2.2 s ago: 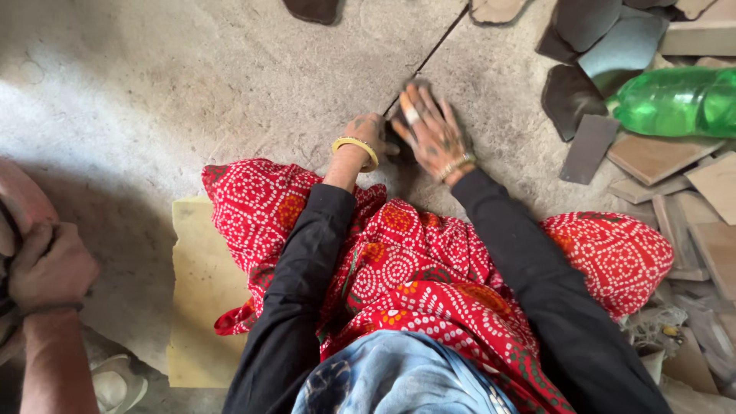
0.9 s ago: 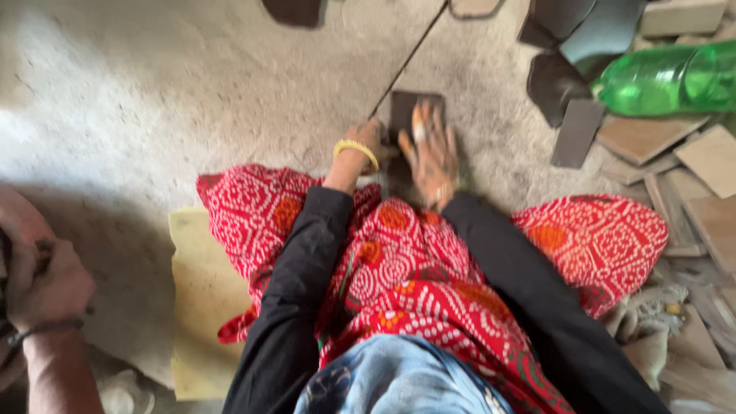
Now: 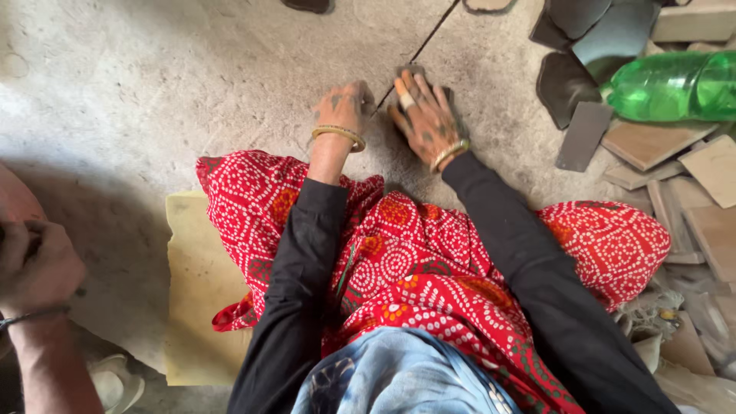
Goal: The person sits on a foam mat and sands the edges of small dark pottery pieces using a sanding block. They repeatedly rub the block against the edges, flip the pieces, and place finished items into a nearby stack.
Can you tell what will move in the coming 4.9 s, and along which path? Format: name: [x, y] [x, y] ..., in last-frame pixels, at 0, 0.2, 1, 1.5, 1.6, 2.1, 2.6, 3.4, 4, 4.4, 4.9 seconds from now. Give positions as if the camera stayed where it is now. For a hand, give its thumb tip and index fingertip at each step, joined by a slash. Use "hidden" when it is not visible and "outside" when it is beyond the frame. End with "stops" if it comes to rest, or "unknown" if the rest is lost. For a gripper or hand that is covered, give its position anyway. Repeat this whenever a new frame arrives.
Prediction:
dark pottery tile: [416, 98] [428, 131] [434, 124] [411, 102] [406, 107] [413, 105] [401, 108] [423, 103] [433, 91] [412, 105] [403, 107]
rectangular brown sanding block: hidden hidden [457, 113] [426, 100] [419, 97] [421, 88] [422, 79] [409, 98] [412, 96] [418, 95] [425, 95]
left hand: [367, 104]/[366, 101] [368, 102]/[365, 94] [431, 101]/[408, 95] [371, 79]/[416, 89] [374, 81]/[422, 85] [365, 85]/[417, 77] [368, 91]/[411, 85] [388, 80]/[432, 81] [392, 55]/[441, 39] [373, 83]/[397, 73] [359, 87]/[404, 72]
right hand: [398, 124]/[399, 88] [404, 149]/[402, 112] [446, 125]/[452, 102] [401, 143]/[404, 107] [404, 137]/[408, 101] [399, 134]/[404, 92] [402, 125]/[410, 90] [402, 138]/[407, 101] [410, 128]/[412, 83] [403, 126]/[409, 88] [403, 129]/[422, 91]

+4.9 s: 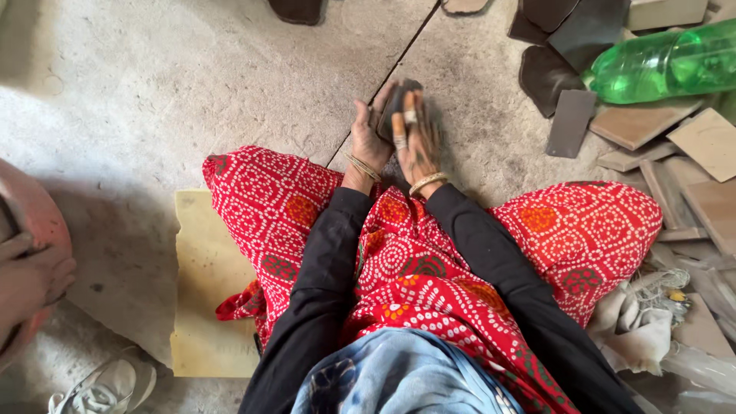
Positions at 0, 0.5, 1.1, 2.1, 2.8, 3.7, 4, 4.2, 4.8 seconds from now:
dark pottery tile: [393, 113] [410, 118] [410, 116] [411, 123] [412, 124] [410, 134] [409, 131] [408, 134] [424, 132]
rectangular brown sanding block: [412, 99] hidden hidden [405, 108] [400, 115] [436, 113] [439, 107] [409, 115] [403, 121]
left hand: [350, 95]/[394, 82] [352, 95]/[400, 82] [398, 95]/[419, 100] [406, 147]/[404, 122] [403, 126]/[413, 122] [412, 150]/[418, 137] [413, 150]/[415, 133] [405, 149]/[406, 136] [403, 143]/[405, 134]
right hand: [392, 131]/[410, 97] [383, 142]/[396, 108] [409, 134]/[432, 115] [402, 147]/[403, 113] [400, 150]/[405, 115] [420, 143]/[430, 109] [423, 137]/[435, 104] [406, 154]/[413, 116] [396, 165]/[402, 132]

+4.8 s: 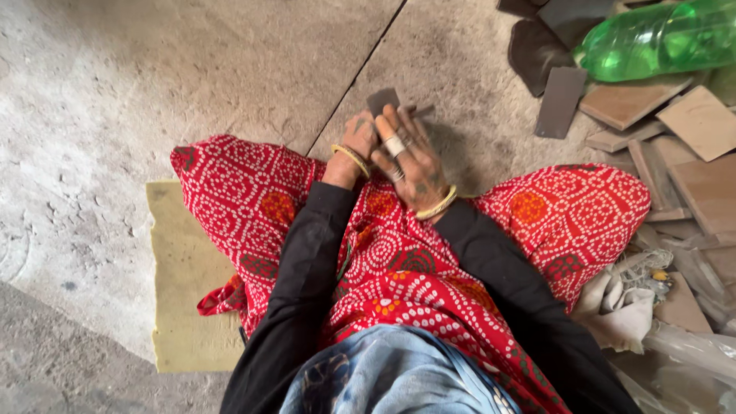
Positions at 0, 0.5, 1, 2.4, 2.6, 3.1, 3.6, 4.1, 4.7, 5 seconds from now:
dark pottery tile: [408, 116] [383, 114] [378, 131] [394, 126] [403, 122] [411, 126] [408, 111] [407, 112] [396, 119] [397, 122]
rectangular brown sanding block: [385, 107] [406, 82] [396, 99] [414, 114] [416, 105] [404, 99] [414, 82] [406, 90] [399, 84] [401, 84]
left hand: [388, 128]/[390, 118] [384, 131]/[396, 99] [389, 154]/[388, 112] [395, 142]/[385, 109] [404, 138]/[394, 110] [418, 139]/[408, 124] [414, 129]/[402, 93] [414, 125]/[406, 103] [394, 138]/[392, 100] [395, 146]/[393, 103]
right hand: [379, 154]/[385, 118] [398, 128]/[405, 94] [400, 128]/[400, 98] [418, 116]/[413, 113] [414, 105]/[420, 95] [403, 101]/[408, 92] [420, 102]/[431, 83] [413, 106]/[414, 90] [403, 99]/[418, 88] [413, 101]/[433, 90]

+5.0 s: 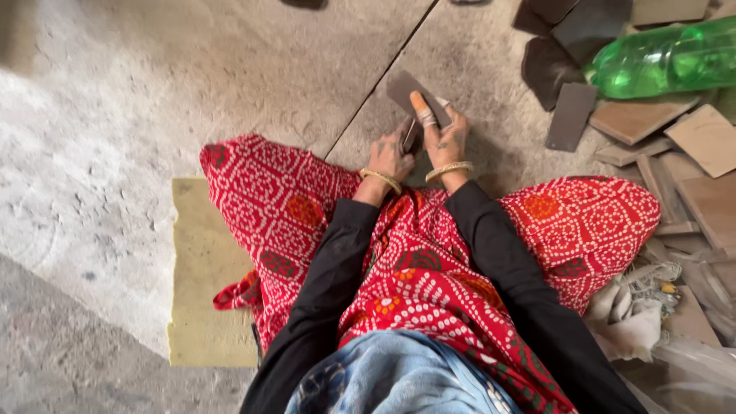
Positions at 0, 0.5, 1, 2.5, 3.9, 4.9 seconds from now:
dark pottery tile: [411, 135] [413, 145] [418, 126] [474, 146] hidden hidden
rectangular brown sanding block: [416, 99] [420, 120] [406, 128] [459, 124] [455, 118] [464, 119]
left hand: [407, 158]/[408, 117] [418, 159]/[407, 128] [418, 156]/[415, 144] [478, 166]/[472, 158] [478, 150]/[462, 114] [476, 145]/[459, 107]
right hand: [427, 115]/[447, 105] [424, 124]/[427, 126] [408, 137]/[408, 140] [461, 122]/[459, 130] [458, 116]/[447, 124] [466, 118]/[456, 120]

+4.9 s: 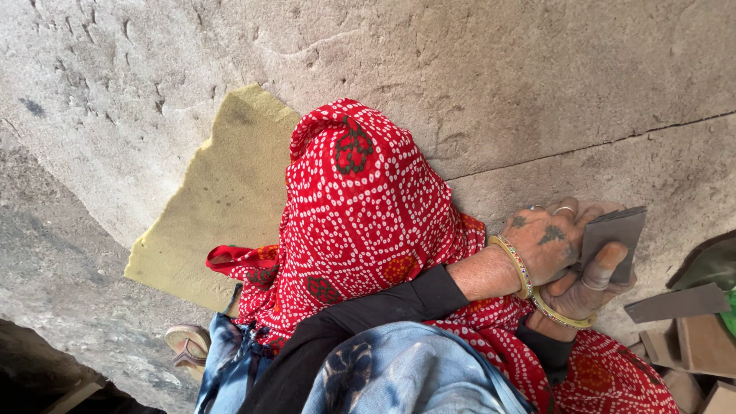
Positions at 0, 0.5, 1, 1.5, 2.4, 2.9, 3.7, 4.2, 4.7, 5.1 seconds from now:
dark pottery tile: hidden hidden hidden [552, 144] [533, 168] [538, 162] [544, 163] [546, 173] [540, 167] [545, 157]
rectangular brown sanding block: [612, 243] [611, 240] [602, 209] [556, 172] [585, 153] [604, 149] [603, 141] [602, 136] [586, 122] [611, 195]
left hand: [584, 252]/[612, 203] [573, 254]/[590, 218] [540, 214]/[547, 196] [519, 171]/[537, 154] [512, 177]/[557, 146] [513, 170]/[564, 148] [516, 175]/[566, 147] [510, 187]/[572, 157] [512, 176]/[560, 148] [522, 166]/[566, 150]
right hand: [621, 256]/[599, 223] [617, 253]/[590, 226] [603, 217]/[586, 212] [552, 195]/[568, 172] [577, 173]/[583, 160] [587, 173]/[601, 156] [591, 162]/[593, 154] [589, 158]/[588, 149] [571, 148]/[595, 151] [610, 216]/[591, 199]

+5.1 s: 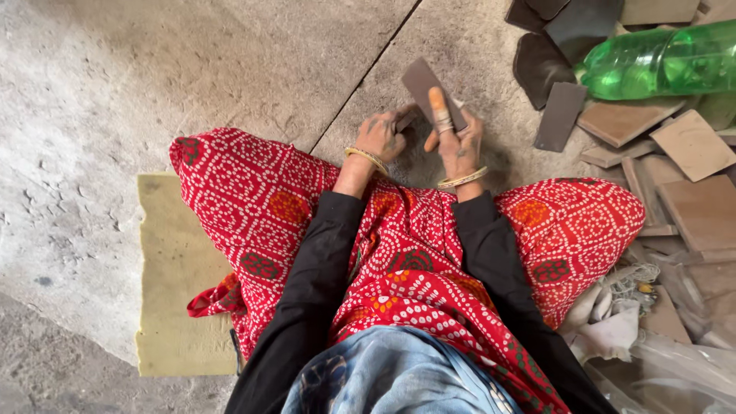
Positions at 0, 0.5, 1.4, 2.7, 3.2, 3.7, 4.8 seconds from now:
dark pottery tile: [405, 118] [408, 120] [394, 126] [396, 133] stops
rectangular brown sanding block: [432, 95] [433, 98] [419, 91] [413, 87] [414, 88] [443, 89] [408, 97]
left hand: [398, 135]/[412, 105] [397, 140]/[399, 117] [388, 147]/[388, 116] [395, 164]/[396, 111] [399, 161]/[404, 115] [393, 162]/[410, 106] [410, 146]/[415, 101]
right hand: [440, 104]/[433, 110] [432, 111]/[434, 110] [417, 105]/[422, 103] [415, 91]/[419, 94] [416, 108]/[438, 101] [446, 102]/[445, 97] [409, 111]/[408, 111]

